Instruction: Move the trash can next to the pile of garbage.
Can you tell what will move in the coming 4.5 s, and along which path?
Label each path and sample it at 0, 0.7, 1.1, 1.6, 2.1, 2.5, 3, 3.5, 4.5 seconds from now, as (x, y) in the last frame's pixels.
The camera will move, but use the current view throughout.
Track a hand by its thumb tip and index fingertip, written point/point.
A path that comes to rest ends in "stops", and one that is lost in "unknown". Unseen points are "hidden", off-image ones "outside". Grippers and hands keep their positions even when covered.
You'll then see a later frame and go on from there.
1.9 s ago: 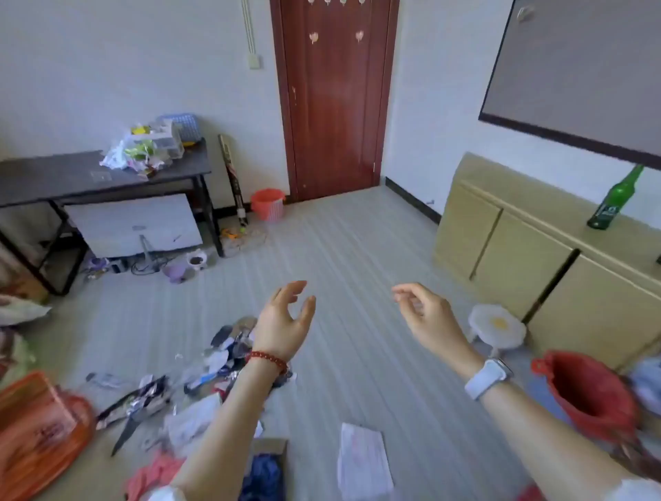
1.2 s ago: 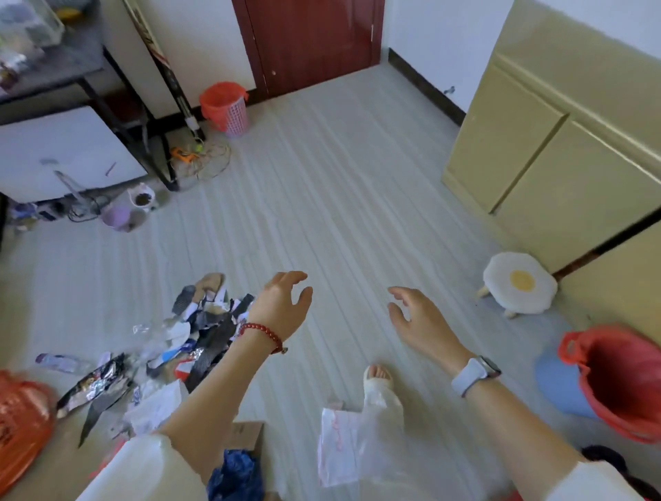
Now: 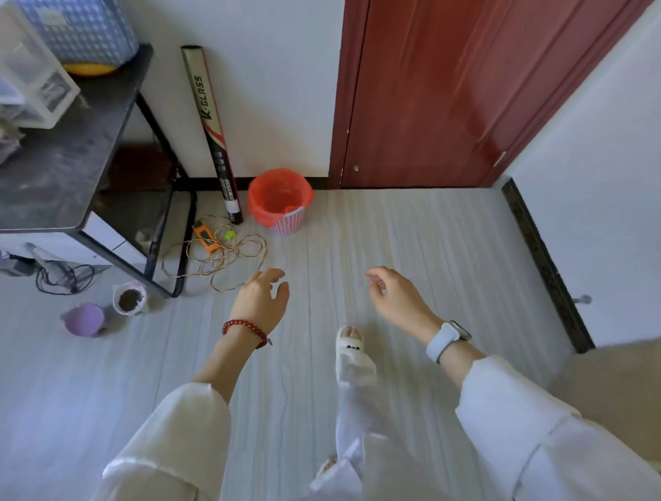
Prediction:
trash can with red liner: (280, 200) (280, 200) (283, 203) (276, 192) (247, 226) (236, 346) outside outside outside
left hand: (284, 284)/(283, 274) (252, 166)/(249, 165) (254, 199)/(249, 193) (236, 179)/(233, 178) (199, 244)/(187, 246) (202, 415)/(186, 425) outside outside outside
right hand: (373, 288)/(367, 277) (303, 164)/(304, 164) (304, 189)/(307, 182) (301, 168)/(299, 165) (259, 177)/(248, 171) (214, 276)/(193, 276) outside outside outside

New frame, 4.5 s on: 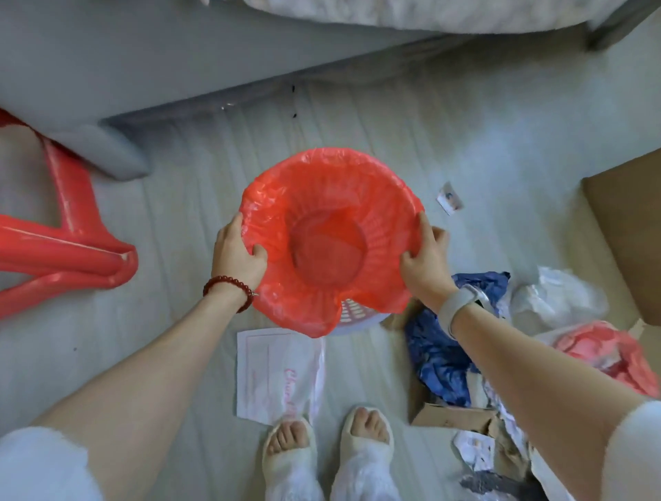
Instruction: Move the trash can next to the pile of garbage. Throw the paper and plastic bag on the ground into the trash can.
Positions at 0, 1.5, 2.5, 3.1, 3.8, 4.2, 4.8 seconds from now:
trash can with red liner: (332, 243) (328, 247) (328, 247) (331, 229) (330, 238) stops
white plastic bag with pink print: (280, 376) (286, 376) (446, 339) (344, 252) (348, 271) stops
left hand: (254, 244)/(241, 210) (287, 397)/(275, 355) (416, 346)/(423, 343) (326, 301)/(306, 311) (443, 345)/(459, 321) (453, 353)/(433, 301) (449, 321)/(474, 309)
right hand: (411, 252)/(422, 207) (311, 410)/(313, 361) (458, 352)/(468, 334) (344, 269)/(349, 244) (457, 350)/(488, 316) (465, 336)/(460, 340) (507, 367)/(541, 347)

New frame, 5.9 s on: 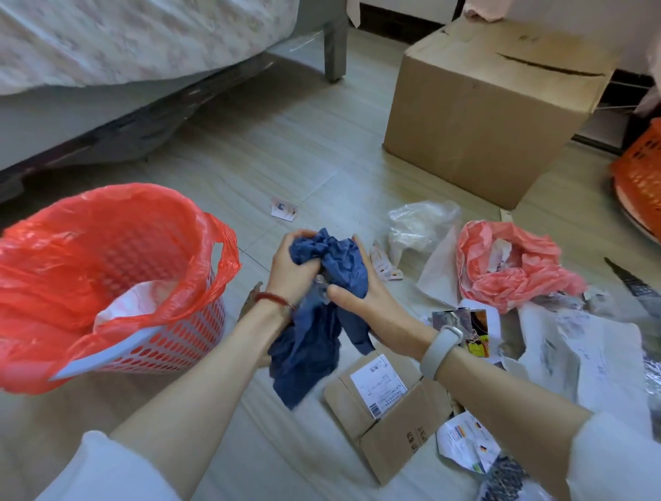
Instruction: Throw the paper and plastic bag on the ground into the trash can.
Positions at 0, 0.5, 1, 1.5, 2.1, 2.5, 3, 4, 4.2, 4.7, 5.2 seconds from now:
trash can with red liner: (114, 284) (114, 284) (181, 291) (250, 327) (195, 341) stops
dark blue plastic bag: (318, 305) (275, 146) (129, 272) (192, 335) (189, 341) stops
crumpled snack wrappers and paper scraps: (465, 329) (465, 329) (465, 329) (465, 329) (465, 329) (453, 335) (493, 327) (451, 329) (484, 341) (465, 444) (461, 445)
white paper packaging: (483, 320) (483, 320) (483, 320) (483, 320) (483, 320) (483, 320) (483, 320) (486, 339) (507, 335) (525, 410) (510, 412)
white label with colored print: (468, 441) (468, 441) (468, 441) (468, 441) (468, 441) (468, 441) (468, 441) (468, 441) (468, 441) (467, 465) (463, 458)
left hand: (316, 260)/(316, 238) (170, 170)/(172, 148) (6, 299)/(8, 255) (58, 316)/(57, 269) (364, 264)/(372, 240) (411, 330)/(412, 313) (458, 317)/(433, 283) (424, 315)/(449, 315) (470, 322)/(475, 335) (431, 498)/(460, 441) (442, 437)/(441, 451)
right hand: (324, 288)/(348, 235) (286, 106)/(305, 88) (131, 326)/(94, 279) (174, 370)/(166, 317) (409, 264)/(398, 260) (445, 375)/(438, 324) (503, 333)/(488, 328) (510, 381)/(492, 360) (541, 372)/(517, 339) (536, 429)/(536, 415) (546, 440)/(534, 426)

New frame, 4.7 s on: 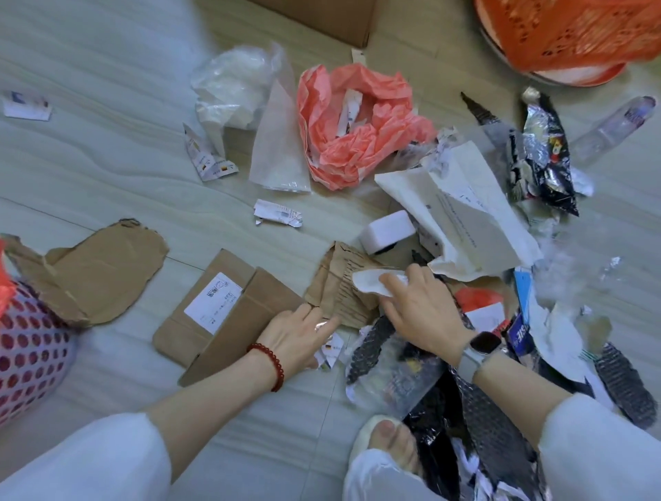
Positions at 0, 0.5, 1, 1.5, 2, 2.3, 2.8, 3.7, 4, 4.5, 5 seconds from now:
trash can with red liner: (29, 336) (29, 336) (29, 336) (29, 336) (29, 336) (29, 336) (29, 336) (45, 286) (39, 286) outside outside
crumpled snack wrappers and paper scraps: (320, 336) (310, 342) (314, 349) (323, 272) (282, 225) (280, 189) hidden hidden hidden hidden hidden
white paper packaging: (378, 281) (367, 287) (379, 229) (368, 215) (338, 242) (348, 209) outside outside outside outside hidden
white label with colored print: (329, 349) (323, 346) (321, 357) (298, 304) (276, 254) (271, 235) outside hidden hidden hidden hidden
left hand: (299, 389)/(323, 329) (302, 334)/(304, 345) (293, 361)/(318, 345) (310, 279)/(322, 268) (260, 231)/(291, 194) (268, 201)/(291, 168) outside outside outside outside (369, 162)/(372, 137)
right hand: (385, 298)/(388, 282) (397, 302)/(387, 293) (399, 247)/(365, 203) (384, 237)/(394, 212) (356, 244)/(351, 223) (341, 216)/(355, 206) outside outside outside outside (469, 200)/(457, 194)

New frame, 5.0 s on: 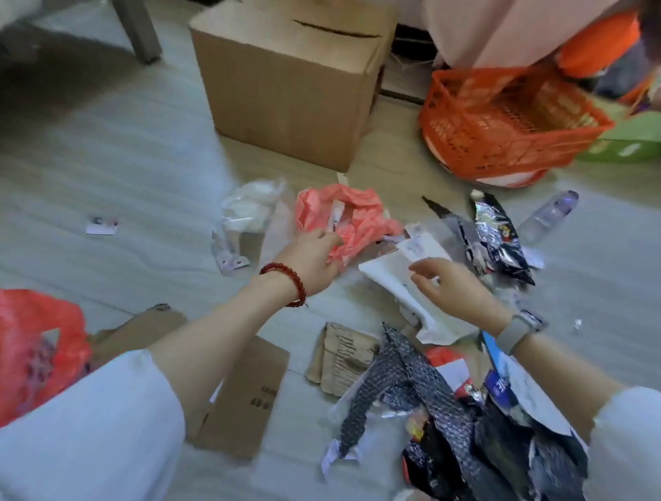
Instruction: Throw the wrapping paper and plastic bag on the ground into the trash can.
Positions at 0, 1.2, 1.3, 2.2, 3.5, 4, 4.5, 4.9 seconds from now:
long gray bubble wrap strip: (439, 403) (371, 324) (350, 311) (355, 302) (278, 328) (284, 364) (290, 397) (304, 409)
pointed gray bubble wrap strip: (367, 398) (367, 398) (367, 398) (367, 398) (310, 367) (357, 327) (325, 366) (320, 375)
black and silver foil bag: (439, 460) (439, 460) (439, 460) (439, 460) (439, 460) (439, 460) (373, 390) (372, 417)
left hand: (339, 255)/(341, 238) (340, 324)/(347, 320) (315, 309)/(318, 297) (325, 342)/(336, 336) (243, 326)/(272, 312) (287, 329)/(274, 339) (296, 365)/(313, 359) (311, 442)/(337, 425)
right hand: (416, 277)/(409, 273) (368, 331)/(365, 312) (366, 341)/(367, 310) (374, 285)/(362, 277) (333, 341)/(331, 330) (377, 324)/(382, 331) (378, 420)/(369, 398) (374, 426)/(370, 375)

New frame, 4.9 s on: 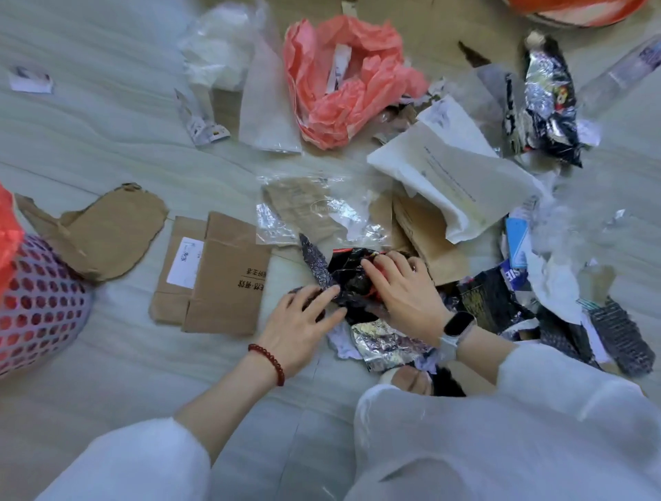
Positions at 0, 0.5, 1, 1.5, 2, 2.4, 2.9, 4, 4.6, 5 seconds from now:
trash can with red liner: (36, 289) (36, 289) (36, 289) (36, 289) (36, 289) (17, 260) outside outside hidden hidden
long gray bubble wrap strip: (299, 296) (290, 299) (272, 183) (63, 240) outside hidden hidden hidden hidden hidden
pointed gray bubble wrap strip: (318, 263) (315, 274) (312, 187) hidden hidden outside outside hidden hidden hidden
black and silver foil bag: (372, 305) (367, 316) (371, 252) hidden hidden outside outside hidden hidden hidden
crumpled white paper scrap: (341, 339) (322, 343) (285, 224) outside hidden hidden hidden hidden hidden hidden
black bubble wrap piece with white scrap: hidden hidden hidden hidden hidden hidden hidden hidden (464, 411) (426, 394)
left hand: (308, 326)/(335, 311) (298, 333)/(302, 329) (258, 204)/(293, 193) unknown
right hand: (373, 312)/(373, 264) (386, 305)/(375, 292) (392, 204)/(371, 191) outside unknown

